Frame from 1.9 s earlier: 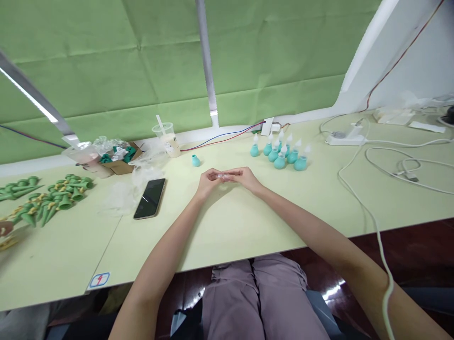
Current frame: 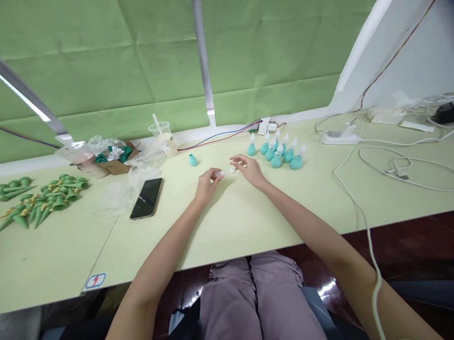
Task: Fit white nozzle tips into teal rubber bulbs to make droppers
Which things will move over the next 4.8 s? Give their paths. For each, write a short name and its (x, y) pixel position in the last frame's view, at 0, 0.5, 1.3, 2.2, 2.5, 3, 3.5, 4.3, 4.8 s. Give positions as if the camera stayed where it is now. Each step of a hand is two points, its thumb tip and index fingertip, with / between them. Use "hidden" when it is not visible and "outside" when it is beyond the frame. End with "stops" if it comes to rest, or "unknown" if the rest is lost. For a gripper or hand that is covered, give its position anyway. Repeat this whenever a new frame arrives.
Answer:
teal rubber bulb: (193, 161) (193, 161) (193, 161) (193, 161) (193, 161) (193, 161) (191, 161) (218, 173) (220, 177)
translucent nozzle base: (219, 175) (220, 175) (220, 174) (222, 177) (224, 179) (223, 174) (229, 167) (231, 170) (226, 172)
white nozzle tip: (233, 169) (232, 172) (226, 172) (228, 176) (229, 179) (228, 172) (232, 166) (235, 169) (231, 170)
left hand: (223, 177)/(222, 172) (219, 177)/(223, 171) (220, 176)/(222, 173) (221, 180)/(222, 176) (220, 183)/(223, 179) (222, 178)/(224, 172) (197, 165)/(185, 159) (225, 176)/(223, 172) (224, 178)/(223, 174)
right hand: (231, 165)/(229, 160) (235, 173)/(233, 172) (227, 172)/(225, 171) (229, 176)/(229, 178) (232, 179)/(230, 182) (226, 173)/(224, 171) (233, 165)/(228, 165) (233, 165)/(231, 164) (229, 170)/(228, 168)

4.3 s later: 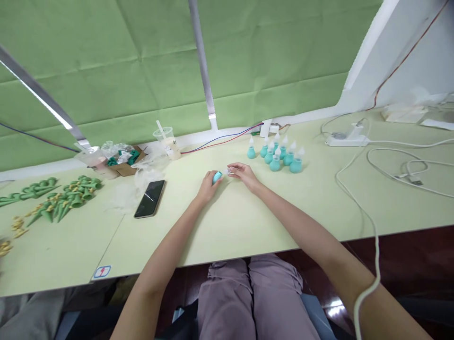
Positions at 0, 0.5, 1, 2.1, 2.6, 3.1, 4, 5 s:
translucent nozzle base: (228, 174) (224, 176) (223, 176) (225, 179) (222, 176) (224, 180) (219, 170) (213, 175)
white nozzle tip: (232, 173) (228, 174) (226, 175) (228, 177) (227, 173) (228, 178) (221, 165) (210, 168)
left hand: (223, 179)/(222, 176) (223, 181)/(222, 177) (222, 180)/(221, 177) (225, 184)/(225, 173) (224, 181)/(224, 173) (225, 184)/(225, 179) (221, 174)/(221, 171) (210, 168)/(216, 171)
right hand: (230, 169)/(229, 167) (226, 173)/(226, 172) (224, 175)/(222, 174) (222, 180)/(222, 177) (228, 173)/(227, 169) (228, 178)/(228, 177) (224, 176)/(222, 163) (218, 186)/(214, 185)

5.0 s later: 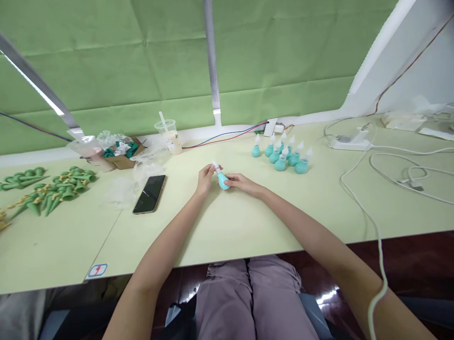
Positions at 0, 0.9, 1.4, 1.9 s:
teal rubber bulb: (223, 182) (236, 167) (244, 168) (245, 167)
translucent nozzle base: (218, 171) (235, 157) (240, 162) (244, 159)
white nozzle tip: (215, 164) (235, 151) (240, 157) (244, 153)
right hand: (224, 183)/(218, 182) (233, 171)/(234, 168) (240, 168)/(240, 168) (242, 166)/(243, 167)

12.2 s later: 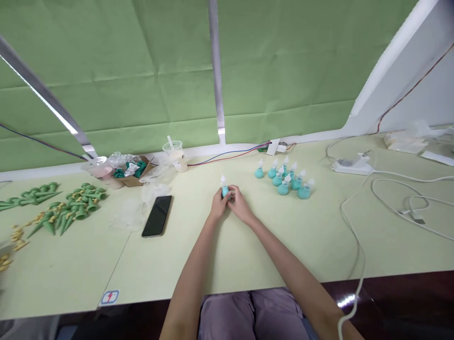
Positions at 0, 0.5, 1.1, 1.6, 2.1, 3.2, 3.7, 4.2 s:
teal rubber bulb: (225, 192) (226, 194) (226, 197) (220, 192) (221, 192) (194, 190) stops
translucent nozzle base: (223, 184) (232, 190) (231, 192) (225, 190) (225, 189) (200, 186) stops
white nozzle tip: (223, 178) (236, 188) (238, 189) (241, 188) (242, 186) (232, 192) stops
right hand: (228, 199)/(229, 188) (234, 189)/(234, 184) (237, 189)/(237, 187) (241, 187)/(240, 185) (242, 188)/(240, 185) (232, 192)/(233, 191) stops

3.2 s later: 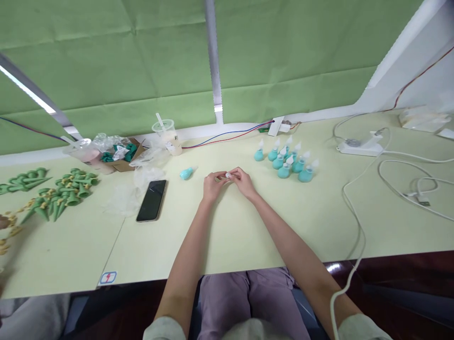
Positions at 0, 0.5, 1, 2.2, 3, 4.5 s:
white nozzle tip: (228, 176) (227, 177) (227, 176) (228, 176) (229, 175) (212, 168)
left hand: (228, 178)/(227, 173) (226, 179)/(227, 174) (225, 178)/(226, 173) (227, 178)/(228, 176) (227, 179)/(227, 175) (210, 170)/(210, 170)
right hand: (228, 175)/(230, 175) (229, 176)/(228, 176) (229, 176)/(228, 176) (228, 175)/(228, 176) (230, 174)/(231, 175) (222, 225)/(213, 218)

